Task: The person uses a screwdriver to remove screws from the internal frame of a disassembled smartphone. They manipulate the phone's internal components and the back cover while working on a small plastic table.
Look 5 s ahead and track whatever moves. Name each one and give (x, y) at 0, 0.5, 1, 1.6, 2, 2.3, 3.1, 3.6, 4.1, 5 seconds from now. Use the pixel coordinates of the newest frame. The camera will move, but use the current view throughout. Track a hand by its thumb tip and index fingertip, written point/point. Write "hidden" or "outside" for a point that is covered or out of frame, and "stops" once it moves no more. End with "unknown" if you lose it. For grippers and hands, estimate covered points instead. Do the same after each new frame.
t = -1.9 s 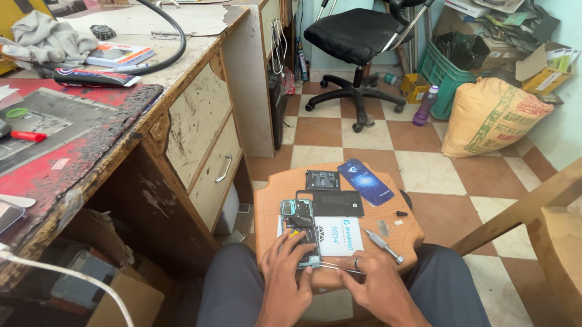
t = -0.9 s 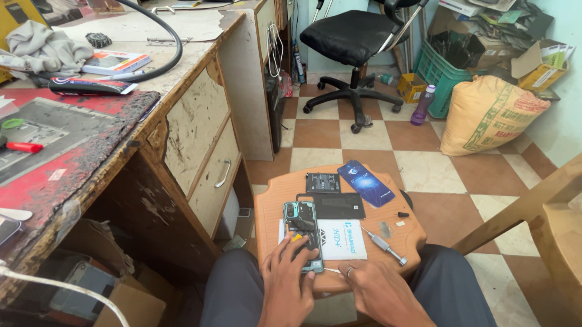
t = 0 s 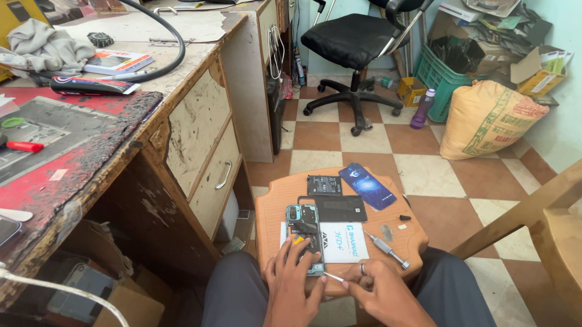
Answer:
metal tweezers: (346, 282) (344, 280) (356, 271) (347, 278) (343, 279) (343, 283) (340, 287) stops
left hand: (321, 281)/(316, 259) (316, 283)/(314, 263) (316, 283)/(316, 282) (319, 270)/(317, 270) (319, 271)/(317, 270) (320, 286)/(318, 263) (315, 284)/(316, 268) (309, 283)/(309, 266) stops
right hand: (345, 284)/(347, 286) (342, 280)/(334, 275) (353, 271)/(350, 263) (345, 282)/(339, 270) (342, 282)/(339, 276) (344, 289)/(346, 286) (342, 294)/(338, 282) (336, 292)/(332, 283) (339, 295)/(337, 286) (338, 288)/(338, 281)

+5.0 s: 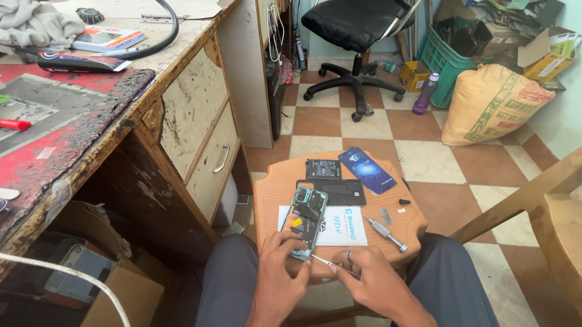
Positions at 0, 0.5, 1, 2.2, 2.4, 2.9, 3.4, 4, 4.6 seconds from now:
left hand: (306, 263)/(304, 250) (308, 263)/(304, 251) (307, 263)/(304, 251) (307, 264)/(304, 251) (308, 264)/(305, 251) (310, 264)/(304, 252) (313, 263)/(302, 246) (309, 259)/(291, 229) (307, 259)/(292, 240)

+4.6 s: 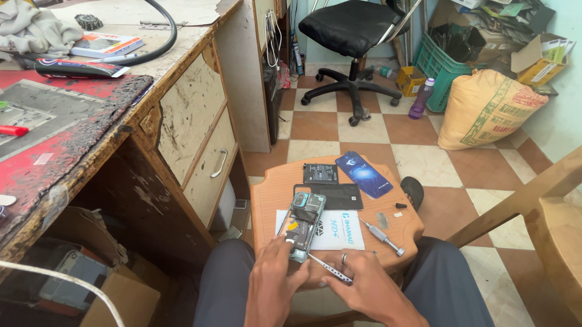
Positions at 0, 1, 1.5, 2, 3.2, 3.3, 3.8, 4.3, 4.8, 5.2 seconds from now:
right hand: (329, 276)/(327, 263) (332, 263)/(328, 259) (331, 264)/(328, 259) (330, 265)/(330, 261) (330, 262)/(328, 266) (331, 259)/(321, 258) (327, 271)/(317, 259) (328, 269)/(319, 255) (332, 267)/(320, 251) (332, 267)/(322, 251)

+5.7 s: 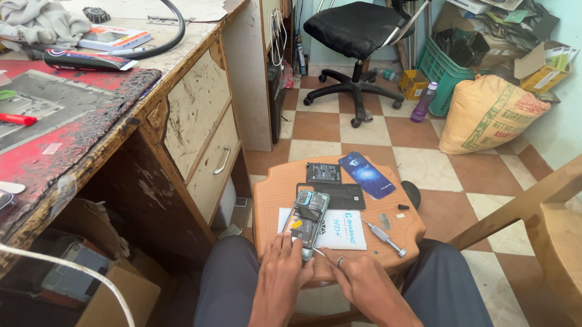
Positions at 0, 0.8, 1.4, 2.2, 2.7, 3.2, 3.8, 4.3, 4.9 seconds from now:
metal tweezers: (332, 260) (340, 260) (338, 266) (338, 262) (337, 265) (336, 262) (344, 273) stops
left hand: (310, 260)/(296, 243) (312, 261)/(306, 241) (313, 271)/(314, 259) (316, 267)/(315, 257) (318, 277)/(314, 266) (315, 269)/(311, 262) (322, 281)/(316, 278) (321, 281)/(317, 281) (319, 279)/(312, 283)
right hand: (334, 265)/(322, 247) (337, 262)/(330, 248) (334, 269)/(334, 261) (340, 267)/(339, 257) (337, 265)/(345, 269) (338, 264)/(344, 263) (342, 276)/(355, 270) (343, 279)/(341, 272) (342, 276)/(357, 275)

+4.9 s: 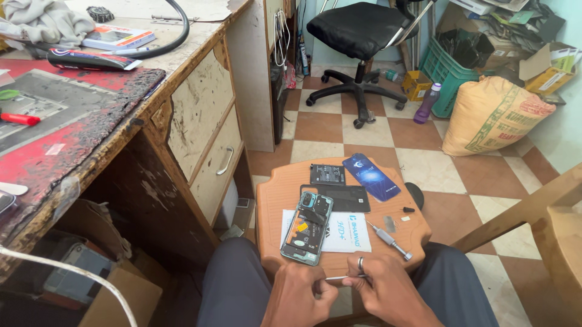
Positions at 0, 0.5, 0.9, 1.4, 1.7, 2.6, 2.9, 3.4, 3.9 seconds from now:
metal tweezers: (347, 277) (344, 271) (344, 269) (385, 257) (355, 257) (336, 268) stops
left hand: (324, 283)/(317, 286) (323, 276)/(318, 285) (320, 271)/(315, 282) (280, 257)/(284, 266) (319, 289)/(314, 290) (313, 267)/(306, 240) (315, 269)/(307, 241) (317, 268)/(311, 233) (317, 267)/(310, 238)
right hand: (346, 279)/(362, 279) (346, 274)/(358, 273) (356, 273)/(355, 271) (373, 255)/(381, 251) (354, 262)/(350, 247) (333, 268)/(343, 280) (335, 267)/(336, 270) (335, 269)/(337, 270) (333, 265)/(333, 264)

